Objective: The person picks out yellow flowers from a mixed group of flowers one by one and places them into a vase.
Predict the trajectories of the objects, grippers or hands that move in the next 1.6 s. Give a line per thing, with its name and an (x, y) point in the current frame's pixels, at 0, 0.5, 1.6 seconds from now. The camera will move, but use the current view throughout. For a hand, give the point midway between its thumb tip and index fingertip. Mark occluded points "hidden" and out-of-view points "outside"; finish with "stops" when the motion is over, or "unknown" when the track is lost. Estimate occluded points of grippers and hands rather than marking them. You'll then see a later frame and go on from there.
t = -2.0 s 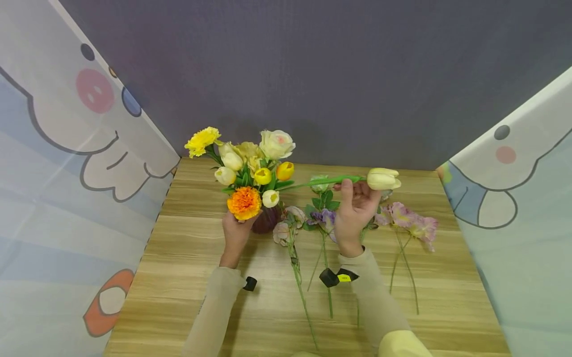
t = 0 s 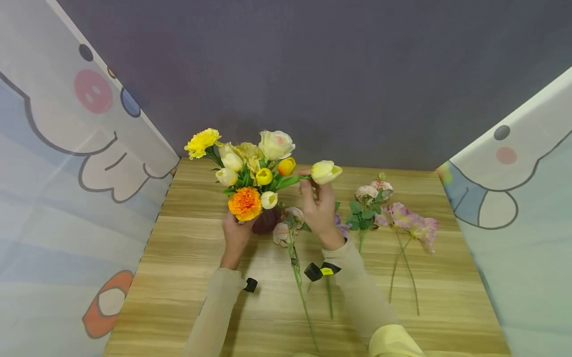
pale yellow tulip: (318, 174) (288, 193) (282, 181)
right hand: (299, 176) (274, 195) (285, 201)

